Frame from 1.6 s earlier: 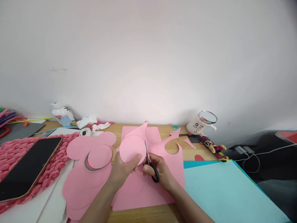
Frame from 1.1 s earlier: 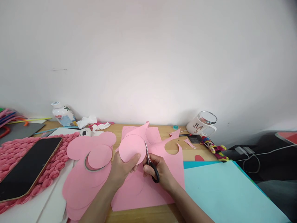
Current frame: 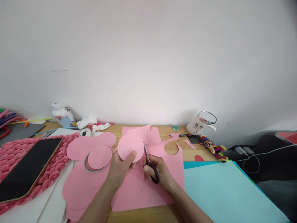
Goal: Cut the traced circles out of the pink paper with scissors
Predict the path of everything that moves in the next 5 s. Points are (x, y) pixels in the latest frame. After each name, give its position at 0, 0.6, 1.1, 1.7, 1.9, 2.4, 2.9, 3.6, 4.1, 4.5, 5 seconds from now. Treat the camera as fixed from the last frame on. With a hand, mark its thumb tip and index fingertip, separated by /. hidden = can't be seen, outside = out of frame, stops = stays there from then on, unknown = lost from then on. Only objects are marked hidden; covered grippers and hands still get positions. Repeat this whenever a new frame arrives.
left hand: (138, 152)/(134, 155) (142, 151)/(139, 163) (144, 156)/(139, 168) (144, 157)/(138, 169) (144, 157)/(138, 167) (143, 156)/(139, 162) (143, 156)/(138, 162) (142, 155)/(137, 163) (141, 155)/(137, 165) (140, 153)/(137, 166) (143, 154)/(139, 163)

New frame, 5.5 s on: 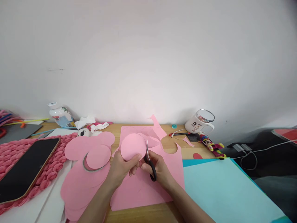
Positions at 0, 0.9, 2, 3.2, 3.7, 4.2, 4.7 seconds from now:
left hand: (142, 154)/(137, 158) (141, 155)/(137, 159) (139, 154)/(134, 166) (140, 154)/(135, 160) (140, 153)/(133, 159) (138, 152)/(131, 162) (137, 149)/(132, 161)
right hand: (142, 167)/(144, 163) (140, 169)/(142, 165) (141, 164)/(143, 165) (141, 168)/(147, 165) (141, 165)/(144, 165) (141, 164)/(145, 166) (141, 165)/(146, 169)

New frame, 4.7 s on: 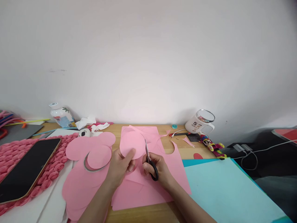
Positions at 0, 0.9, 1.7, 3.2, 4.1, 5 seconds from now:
left hand: (138, 149)/(133, 161) (142, 154)/(135, 158) (140, 152)/(133, 155) (140, 153)/(132, 157) (138, 151)/(129, 157) (140, 152)/(133, 154)

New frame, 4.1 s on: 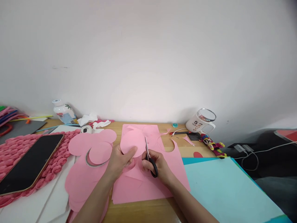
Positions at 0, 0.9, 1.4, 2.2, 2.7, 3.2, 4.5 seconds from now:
black-handled scissors: (149, 158) (150, 157) (150, 158) (149, 159) (149, 158) (150, 159) (154, 154)
pink paper circle: (133, 144) (134, 144) (134, 143) (133, 143) (133, 145) (133, 145) (114, 135)
left hand: (138, 148)/(130, 154) (140, 149)/(133, 151) (138, 149)/(130, 152) (141, 148)/(132, 156) (140, 151)/(133, 154) (141, 151)/(133, 154) (112, 135)/(121, 144)
right hand: (141, 162)/(145, 164) (142, 161)/(146, 161) (142, 161)/(146, 163) (141, 161)/(145, 164) (141, 161)/(144, 162) (142, 161)/(145, 163) (146, 152)/(149, 154)

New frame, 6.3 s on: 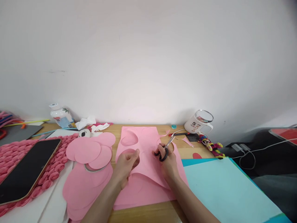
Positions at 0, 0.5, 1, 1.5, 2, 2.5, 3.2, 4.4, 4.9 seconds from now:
black-handled scissors: (165, 149) (168, 155) (146, 167) (149, 163) (151, 162) (153, 161) stops
pink paper sheet with traced circles and cutouts: (150, 160) (140, 142) (130, 140) (119, 137) (120, 133) (122, 134) (125, 134) stops
left hand: (143, 150)/(136, 162) (142, 156)/(130, 162) unknown
right hand: (158, 145)/(160, 148) (158, 150)/(160, 150) (138, 170)/(139, 165) (141, 164)/(143, 165) (141, 163)/(146, 162) (143, 162)/(147, 158) (144, 162)/(148, 157) (144, 159)/(147, 158) (142, 159)/(147, 159)

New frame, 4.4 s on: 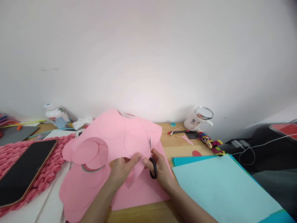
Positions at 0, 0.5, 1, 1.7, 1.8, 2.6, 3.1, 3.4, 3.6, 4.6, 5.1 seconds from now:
pink paper sheet with traced circles and cutouts: (122, 134) (122, 134) (122, 135) (123, 135) (123, 135) (124, 134) (126, 134) (126, 134) (126, 134) (128, 135) (133, 136)
left hand: (141, 153)/(125, 170) (140, 153)/(124, 169) (139, 153)/(122, 165) (139, 155)/(122, 166) (139, 155)/(122, 167) (138, 152)/(135, 157) (137, 151)/(134, 144) (138, 152)/(134, 146) (137, 151)/(135, 144) (133, 148)/(132, 141) (134, 149)/(132, 139)
right hand: (142, 159)/(145, 158) (140, 159)/(146, 159) (140, 159)/(147, 160) (141, 162)/(144, 157) (141, 161)/(145, 158) (139, 162)/(143, 161) (141, 165)/(141, 156) (141, 165)/(145, 158) (140, 165)/(144, 157) (140, 164)/(145, 161) (139, 168)/(147, 167)

